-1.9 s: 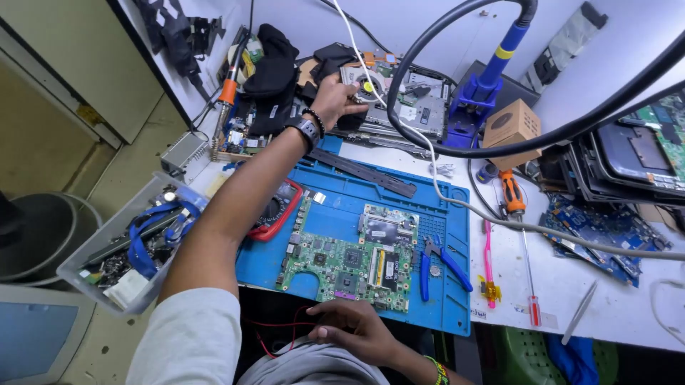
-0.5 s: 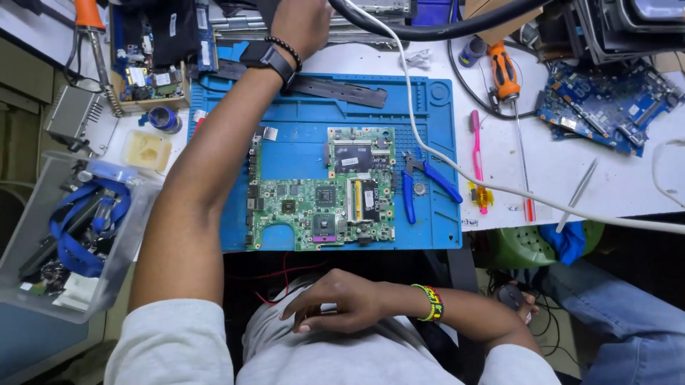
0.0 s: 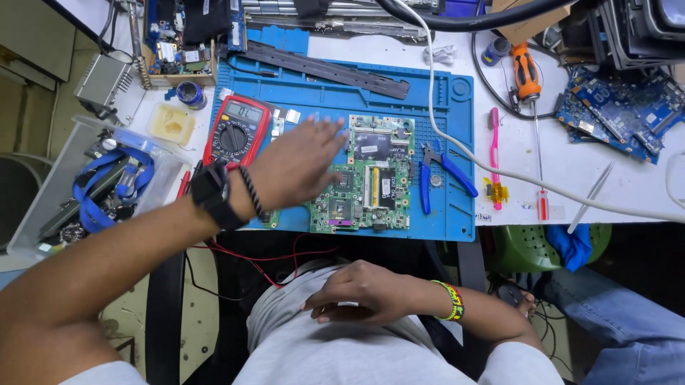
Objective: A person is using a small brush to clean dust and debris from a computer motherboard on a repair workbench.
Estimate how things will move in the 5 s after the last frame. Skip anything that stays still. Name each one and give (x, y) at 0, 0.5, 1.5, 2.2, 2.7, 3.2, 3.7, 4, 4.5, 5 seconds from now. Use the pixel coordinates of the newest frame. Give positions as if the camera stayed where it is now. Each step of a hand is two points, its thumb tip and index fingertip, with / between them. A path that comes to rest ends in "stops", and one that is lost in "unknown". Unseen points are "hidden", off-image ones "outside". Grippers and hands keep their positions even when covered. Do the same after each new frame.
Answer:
pink toothbrush: (495, 153) (495, 153) (458, 162) (334, 173) (320, 163) (327, 159) (324, 191) (305, 209) (316, 194) (328, 186)
left hand: (342, 182)/(350, 137) (292, 238)/(313, 232) (304, 214)/(282, 160) (282, 194)/(274, 161) (285, 206)/(264, 155) (282, 205)/(255, 159) (268, 208)/(253, 164) (279, 230)/(262, 180) (275, 227)/(274, 191) (273, 212)/(275, 189)
right hand: (321, 323)/(301, 309) (540, 184)/(532, 194) (472, 166)/(468, 167) (362, 184)/(339, 165) (345, 169)/(334, 161) (353, 166)/(338, 155) (349, 202)/(343, 195) (329, 219)/(322, 213) (340, 201)/(337, 198) (350, 197)/(345, 192)

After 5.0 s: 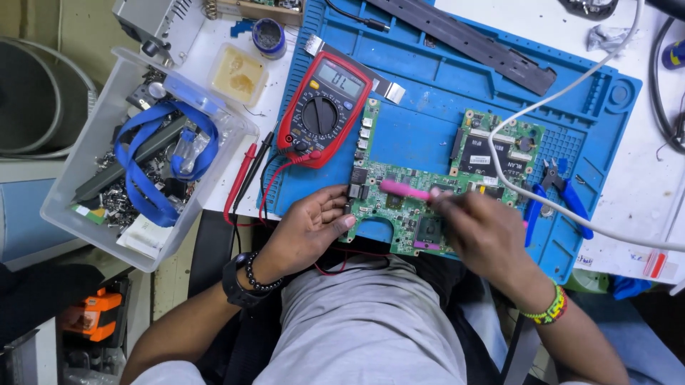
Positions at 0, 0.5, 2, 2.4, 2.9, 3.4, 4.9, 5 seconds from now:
pink toothbrush: (417, 194) (409, 194) (401, 122) (404, 119) (422, 185) (428, 207) (485, 193) (455, 235)
right hand: (443, 214)/(439, 207) (438, 217)/(432, 209) (430, 140)/(419, 135) (435, 137)/(422, 133) (449, 205)/(442, 202) (457, 227)/(449, 219) (512, 217)/(505, 210) (489, 256)/(484, 251)

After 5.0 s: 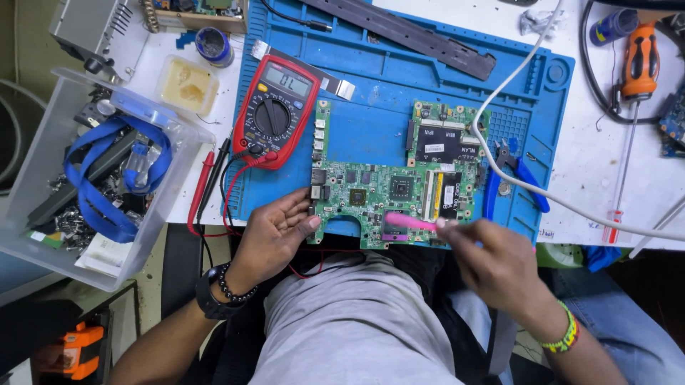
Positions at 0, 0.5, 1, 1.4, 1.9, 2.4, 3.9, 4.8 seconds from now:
pink toothbrush: (420, 224) (437, 211) (412, 220) (409, 212) (411, 188) (389, 184) (407, 238) (449, 162)
right hand: (453, 240)/(447, 235) (464, 234)/(458, 226) (438, 238)/(433, 231) (439, 230)/(432, 220) (440, 206)/(433, 198) (416, 203)/(412, 197) (439, 250)/(431, 244) (476, 173)/(463, 179)

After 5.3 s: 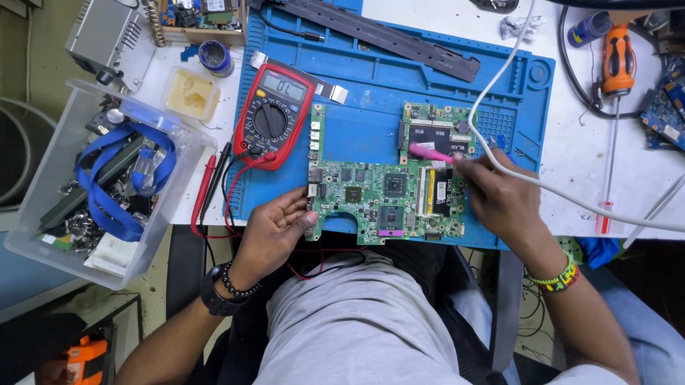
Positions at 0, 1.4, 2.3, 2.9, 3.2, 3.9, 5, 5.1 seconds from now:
pink toothbrush: (440, 156) (446, 121) (477, 123) (474, 125) (477, 130) (481, 148) (482, 184) (471, 193)
right hand: (467, 167)/(456, 172) (461, 136)/(462, 137) (499, 138)/(495, 141) (497, 141)/(494, 145) (499, 145)/(496, 147) (497, 166)/(495, 164) (498, 203)/(496, 202) (486, 210)/(483, 207)

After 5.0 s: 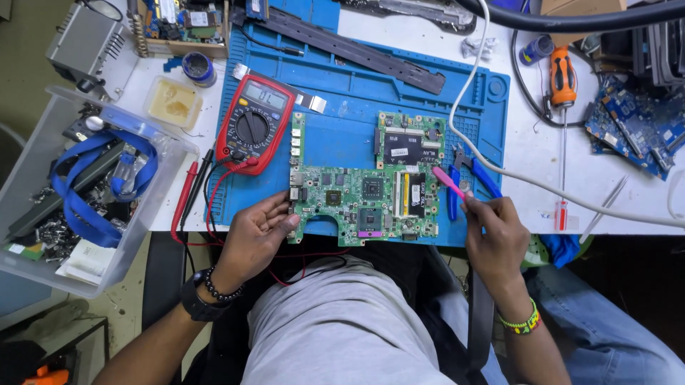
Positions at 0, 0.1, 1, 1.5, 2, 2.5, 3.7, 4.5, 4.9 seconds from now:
pink toothbrush: (453, 186) (443, 195) (451, 201) (443, 205) (434, 197) (438, 201) (452, 232) (429, 234) (418, 242)
right hand: (468, 204)/(465, 202) (458, 211)/(455, 208) (470, 217)/(465, 215) (464, 221)/(456, 218) (456, 215)/(446, 211) (457, 218)/(449, 216) (473, 249)/(463, 247) (452, 251)/(443, 250) (442, 258)/(434, 254)

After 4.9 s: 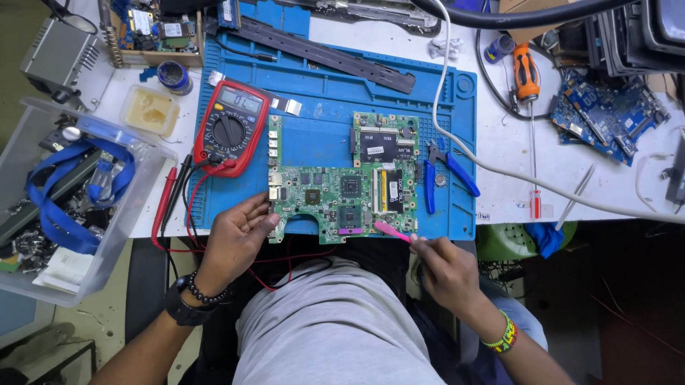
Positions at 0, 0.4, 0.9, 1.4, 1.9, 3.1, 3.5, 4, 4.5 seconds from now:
pink toothbrush: (398, 234) (378, 238) (372, 244) (372, 194) (368, 184) (372, 203) (372, 203) (370, 195) (364, 188)
right hand: (422, 249)/(413, 245) (395, 256)/(393, 242) (405, 290)/(382, 255) (390, 238)/(378, 211) (378, 223)/(370, 208) (380, 235)/(383, 230) (391, 253)/(379, 218) (372, 241)/(373, 213) (359, 228)/(359, 210)

